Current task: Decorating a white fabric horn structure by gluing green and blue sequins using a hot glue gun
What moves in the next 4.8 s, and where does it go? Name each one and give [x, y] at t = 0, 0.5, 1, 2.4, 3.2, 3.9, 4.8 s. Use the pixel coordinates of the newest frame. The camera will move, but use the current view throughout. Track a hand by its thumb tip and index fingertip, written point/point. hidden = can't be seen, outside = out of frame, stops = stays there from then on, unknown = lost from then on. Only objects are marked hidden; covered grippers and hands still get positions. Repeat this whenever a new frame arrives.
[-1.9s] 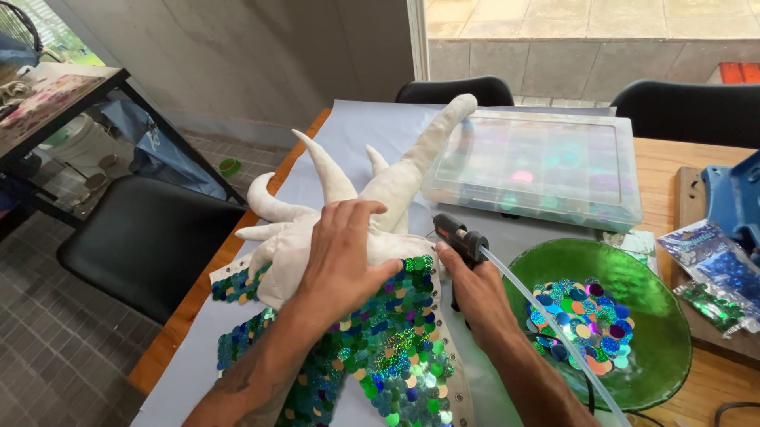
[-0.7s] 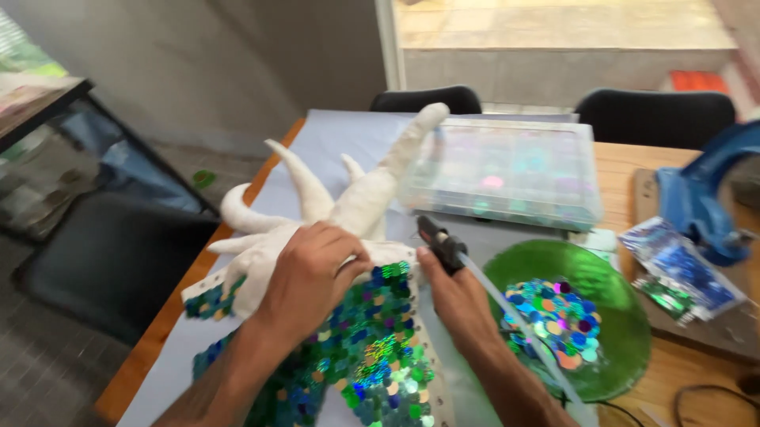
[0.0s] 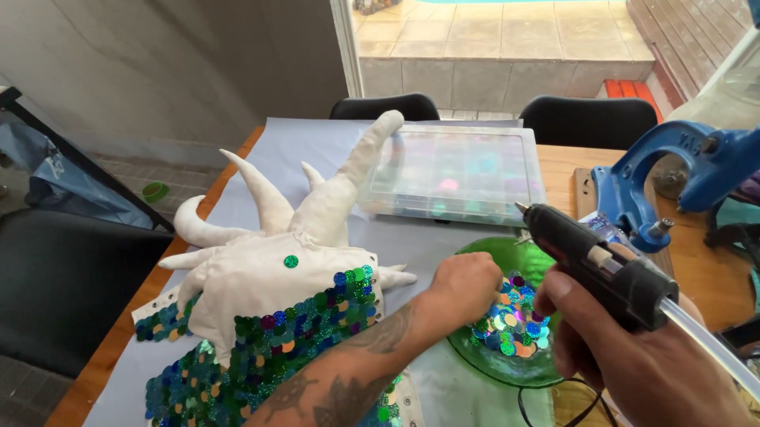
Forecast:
black hot glue gun: [596, 264] [593, 259] [441, 268] [375, 297] [389, 265] [391, 250] [392, 252]
peach sequin: hidden hidden [354, 291] [308, 287] hidden hidden hidden
left hand: [499, 296]/[489, 294] [491, 289]/[495, 295] [349, 298]/[353, 288] [303, 285]/[308, 270] [319, 287]/[319, 282] [324, 285]/[323, 284] [311, 278]/[306, 249]
right hand: [541, 269]/[534, 313] [545, 266]/[543, 312] [419, 282]/[424, 294] [359, 308]/[375, 331] [374, 270]/[377, 313] [362, 250]/[359, 280] [370, 255]/[365, 283]

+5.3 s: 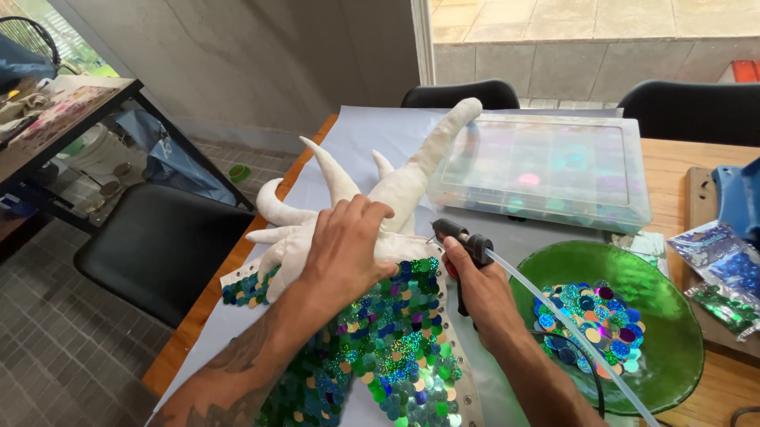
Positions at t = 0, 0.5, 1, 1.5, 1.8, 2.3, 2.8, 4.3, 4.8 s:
black hot glue gun: [465, 242] [466, 244] [467, 244] [466, 244] [469, 244] [470, 244] [468, 247] [441, 291] [432, 288]
green sequin: hidden hidden hidden hidden hidden [373, 249] hidden [355, 272] [351, 270]
left hand: [394, 269]/[390, 215] [390, 263]/[399, 214] [401, 269]/[384, 218] [394, 269]/[385, 217] [391, 264]/[392, 249] [371, 249]/[367, 250] [374, 312]/[390, 313] [371, 265]/[371, 269] [369, 264]/[371, 265]
right hand: [438, 242]/[433, 270] [449, 243]/[436, 269] [441, 257]/[434, 257] [440, 260]/[434, 260] [442, 259]/[437, 259] [442, 261]/[437, 262] [429, 263]/[438, 270] [428, 291]/[424, 331] [420, 291]/[423, 322]

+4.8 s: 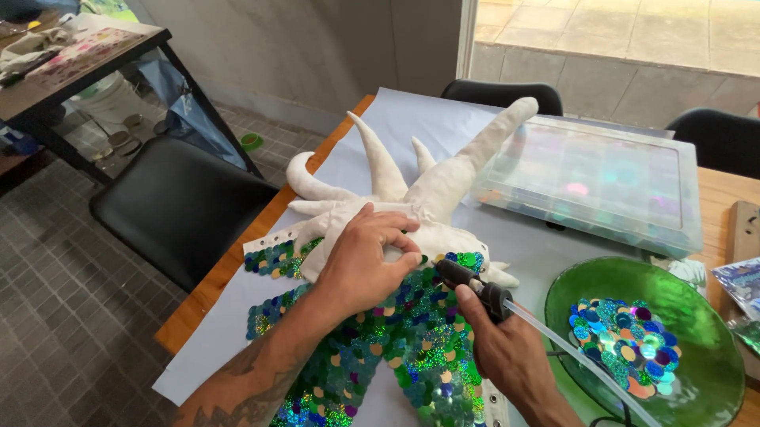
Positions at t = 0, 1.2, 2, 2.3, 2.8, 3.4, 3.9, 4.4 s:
black hot glue gun: [475, 288] [474, 282] [588, 275] [698, 286] outside outside outside [703, 282]
green sequin: [424, 260] [421, 258] [412, 244] [422, 295] [596, 425] outside stops
dark blue sequin: hidden hidden hidden hidden hidden hidden [606, 317] [490, 308]
left hand: [418, 255]/[418, 256] [417, 253]/[417, 257] [404, 237]/[403, 242] [413, 288]/[409, 296] [576, 415]/[580, 414] [549, 315]/[558, 318] [603, 323]/[599, 312] [488, 314]/[487, 304]
right hand: [465, 290]/[458, 321] [460, 287]/[464, 321] [585, 286]/[540, 287] [703, 305]/[622, 301] outside outside outside [634, 281]/[619, 320]

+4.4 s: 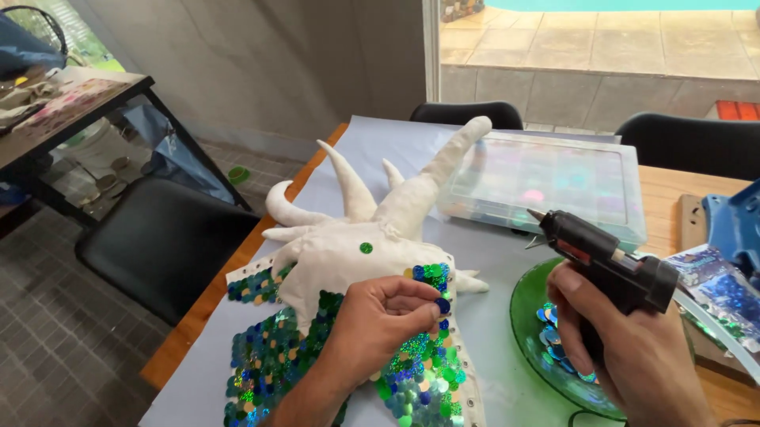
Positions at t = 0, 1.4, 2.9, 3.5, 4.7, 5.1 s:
black hot glue gun: [608, 261] [688, 257] [466, 254] [464, 256] stops
dark blue sequin: [443, 306] [559, 302] [400, 272] [390, 276] stops
left hand: [440, 311]/[441, 303] [550, 314]/[553, 313] [393, 276]/[387, 273] [384, 273]/[362, 256] [388, 272]/[365, 210] [397, 275]/[371, 211]
right hand: [554, 267]/[547, 303] [626, 257]/[619, 304] [440, 261]/[440, 314] [443, 267]/[437, 300] [445, 275]/[433, 287] [441, 273]/[448, 319]

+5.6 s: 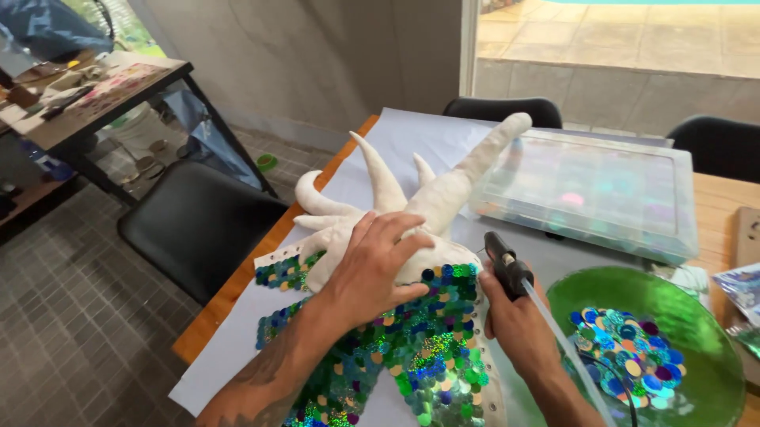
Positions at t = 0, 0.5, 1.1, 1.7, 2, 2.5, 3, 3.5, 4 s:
black hot glue gun: [508, 266] [481, 305] [471, 311] [468, 306] [465, 306] [466, 310] [523, 299] [589, 295] outside
left hand: [425, 290]/[429, 247] [427, 278]/[423, 269] [423, 272]/[423, 267] [424, 275]/[424, 268] [423, 275]/[423, 268] [422, 275]/[425, 266] [431, 279]/[431, 214] [431, 274]/[421, 201] [422, 276]/[418, 200]
right hand: [482, 273]/[485, 268] [466, 312]/[466, 329] [459, 318]/[464, 338] [456, 312]/[452, 329] [453, 312]/[454, 330] [453, 317]/[470, 342] [506, 310]/[489, 311] [571, 307]/[539, 302] outside/[683, 319]

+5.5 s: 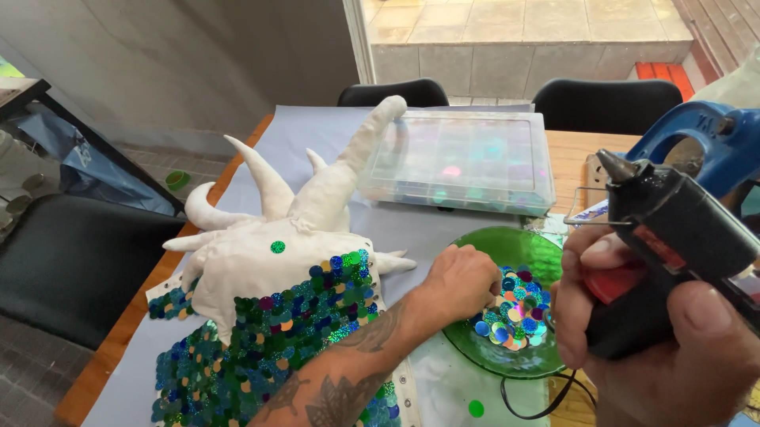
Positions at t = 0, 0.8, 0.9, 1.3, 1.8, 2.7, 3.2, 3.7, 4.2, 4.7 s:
black hot glue gun: [683, 243] [432, 268] [414, 279] [385, 289] [370, 305] [351, 299] [355, 295] stops
teal sequin: hidden [331, 326] [313, 331] [289, 329] [267, 307] [280, 294] [270, 288] [270, 284] [283, 284] [283, 284]
left hand: [489, 300]/[490, 297] [328, 333]/[332, 310] [308, 334]/[312, 310] [287, 333]/[283, 323] [264, 311]/[272, 294] [272, 300]/[275, 299] [264, 288]/[259, 291] [261, 286]/[262, 288] [275, 285]/[276, 285] [276, 285]/[276, 286]
right hand: [693, 295]/[590, 256] [421, 281]/[400, 288] [400, 286]/[380, 304] [371, 300]/[358, 322] [355, 316]/[357, 323] [338, 307]/[356, 328] [342, 303]/[364, 327] [347, 296]/[361, 320] [343, 301]/[353, 323] [341, 302]/[360, 324]

